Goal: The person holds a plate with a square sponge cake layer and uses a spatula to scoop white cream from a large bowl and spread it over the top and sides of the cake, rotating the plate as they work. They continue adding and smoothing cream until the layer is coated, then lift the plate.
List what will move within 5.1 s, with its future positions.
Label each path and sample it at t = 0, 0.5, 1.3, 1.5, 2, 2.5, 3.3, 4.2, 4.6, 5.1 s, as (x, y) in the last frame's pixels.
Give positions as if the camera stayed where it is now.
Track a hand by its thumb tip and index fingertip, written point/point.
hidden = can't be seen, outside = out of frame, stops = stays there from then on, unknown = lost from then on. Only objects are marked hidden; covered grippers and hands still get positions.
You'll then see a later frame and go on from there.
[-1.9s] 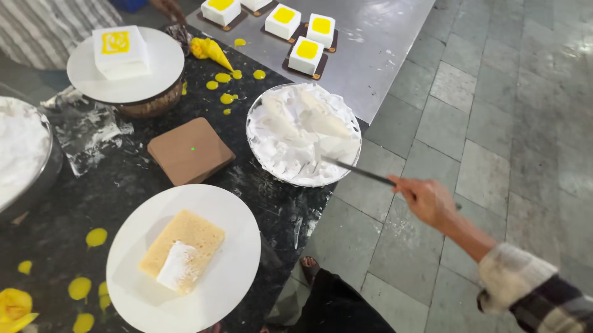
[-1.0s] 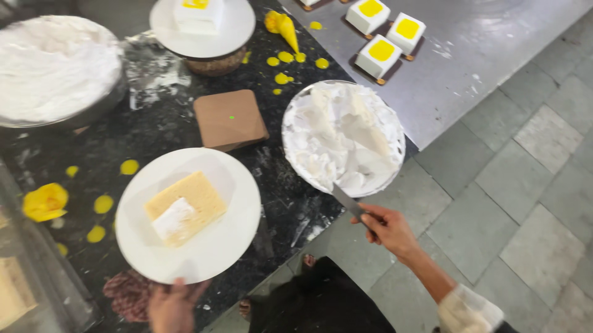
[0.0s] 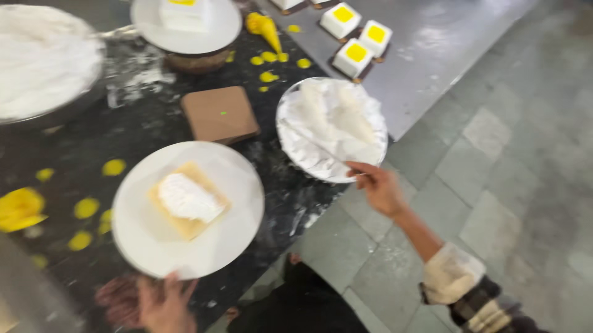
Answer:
long metal icing spatula: (338, 161) (394, 141) (381, 166) (380, 147) (351, 191) (346, 132) (393, 156) (348, 161) (238, 197) (245, 202)
round white turntable plate: (188, 210) (180, 214) (182, 215) (181, 215) (182, 214) (195, 205) (187, 210) (192, 207) (198, 203) (199, 203)
small square sponge cake: (189, 201) (180, 207) (178, 210) (178, 210) (179, 207) (190, 197) (186, 202) (187, 199) (195, 196) (197, 194)
left hand: (172, 277)/(153, 264) (180, 278)/(144, 252) (180, 283)/(153, 256) (176, 283)/(149, 258) (175, 281)/(145, 260) (190, 267)/(150, 255) (182, 277)/(145, 253) (198, 269)/(168, 257) (167, 263)/(135, 247) (181, 266)/(148, 250)
right hand: (362, 176)/(350, 161) (418, 155)/(401, 141) (402, 170)/(376, 161) (406, 151)/(380, 146) (365, 196)/(353, 190) (367, 165)/(355, 159) (422, 163)/(394, 151) (371, 179)/(357, 161) (275, 216)/(248, 199) (270, 224)/(253, 208)

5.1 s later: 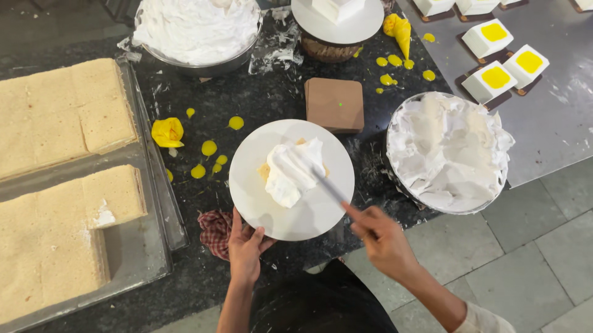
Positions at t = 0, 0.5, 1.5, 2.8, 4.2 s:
long metal icing spatula: (335, 194) (339, 197) (349, 209) (336, 214) (344, 215)
right hand: (352, 225)/(341, 203) (363, 231)/(348, 208) (370, 242)/(358, 221) (361, 249)/(349, 225) (368, 255)/(357, 231)

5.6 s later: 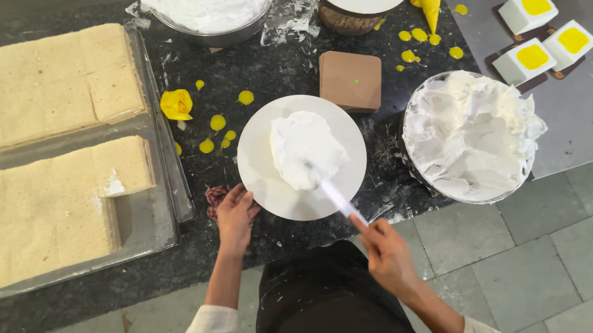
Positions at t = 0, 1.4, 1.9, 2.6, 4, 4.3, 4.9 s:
long metal icing spatula: (342, 202) (348, 201) (340, 196) (344, 199) (299, 242) (531, 205) (481, 215)
left hand: (248, 192)/(246, 183) (256, 198)/(251, 179) (256, 196)/(255, 185) (252, 194)/(255, 186) (265, 248)/(259, 233) (241, 233)/(242, 225) (312, 258)/(310, 248)
right hand: (367, 241)/(357, 218) (365, 234)/(359, 213) (360, 236)/(352, 215) (364, 235)/(356, 213) (338, 272)/(321, 253) (558, 234)/(526, 198) (501, 224)/(479, 206)

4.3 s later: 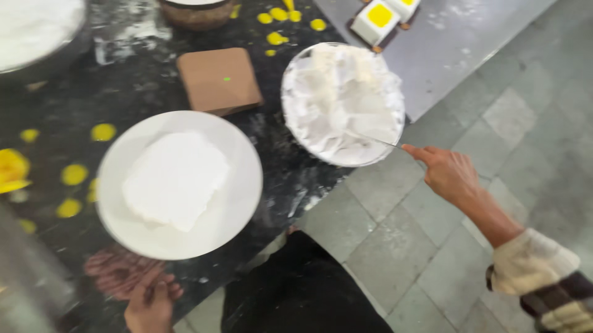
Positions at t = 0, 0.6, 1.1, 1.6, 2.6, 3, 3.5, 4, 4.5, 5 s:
long metal icing spatula: (408, 149) (379, 169) (427, 123) (369, 172) (171, 166) (144, 144) (149, 143) (189, 157) (188, 158) (123, 130)
small square sponge cake: (176, 179) (176, 179) (176, 179) (176, 171) (179, 169) stops
left hand: (162, 279)/(160, 271) (250, 270)/(246, 260) (253, 251)/(248, 242) (211, 239)/(213, 232) (175, 219)/(147, 207) (174, 218)/(145, 206) (173, 215)/(144, 203) stops
right hand: (432, 166)/(402, 144) (395, 171)/(376, 161) (454, 128)/(419, 125) (387, 176)/(370, 167) (178, 165)/(151, 162) (156, 151)/(148, 148) (169, 159)/(156, 156) (194, 167)/(176, 165) (187, 169)/(178, 163) (140, 147)/(120, 142)

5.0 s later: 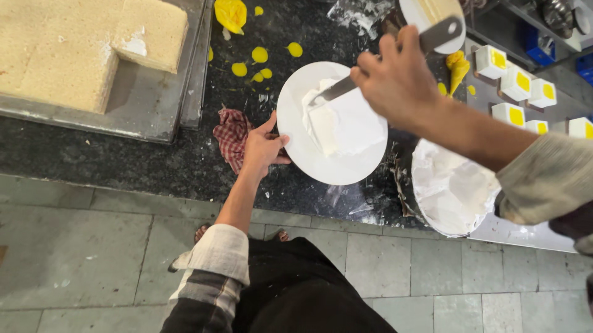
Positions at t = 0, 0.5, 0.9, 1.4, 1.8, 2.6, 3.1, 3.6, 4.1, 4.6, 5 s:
long metal icing spatula: (378, 67) (379, 66) (467, 155) (500, 234) (460, 251) (449, 250) (411, 232) (487, 258) (459, 247) (420, 249) (420, 185)
round white turntable plate: (332, 123) (332, 124) (328, 125) (319, 124) (310, 121) (304, 120) (300, 120) (301, 119) (300, 120) (302, 121) (315, 124)
small square sponge cake: (343, 117) (342, 117) (338, 119) (327, 118) (315, 116) (306, 114) (302, 114) (302, 112) (302, 113) (304, 114) (322, 115)
left hand: (288, 138)/(276, 112) (287, 137)/(276, 111) (283, 134)/(274, 107) (284, 162)/(271, 134) (284, 167)/(270, 133) (276, 164)/(265, 129) (272, 163)/(266, 128) (274, 162)/(272, 128) (271, 163)/(265, 128) (274, 163)/(268, 130) (271, 138)/(260, 112)
right hand: (372, 83)/(365, 70) (370, 78)/(365, 70) (490, 165)/(453, 153) (505, 239)/(494, 228) (468, 254)/(458, 246) (455, 257)/(443, 240) (418, 245)/(414, 227) (502, 274)/(480, 249) (472, 265)/(462, 243) (429, 260)/(422, 244) (439, 208)/(437, 191)

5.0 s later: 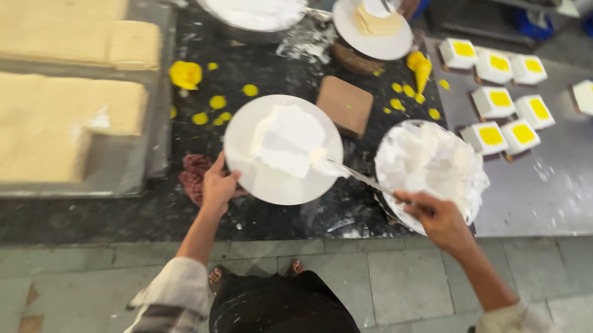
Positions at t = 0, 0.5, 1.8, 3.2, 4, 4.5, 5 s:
long metal icing spatula: (382, 188) (294, 123) (304, 122) (294, 107) (284, 119) (346, 136) (493, 242)
left hand: (238, 172)/(227, 151) (248, 168)/(237, 148) (247, 170)/(236, 147) (246, 172)/(237, 148) (247, 171)/(237, 148) (244, 170)/(236, 145) (229, 171)/(214, 148)
right hand: (406, 207)/(399, 190) (296, 133)/(290, 118) (300, 130)/(300, 124) (292, 116)/(296, 112) (284, 127)/(279, 114) (357, 142)/(331, 144) (514, 253)/(491, 241)

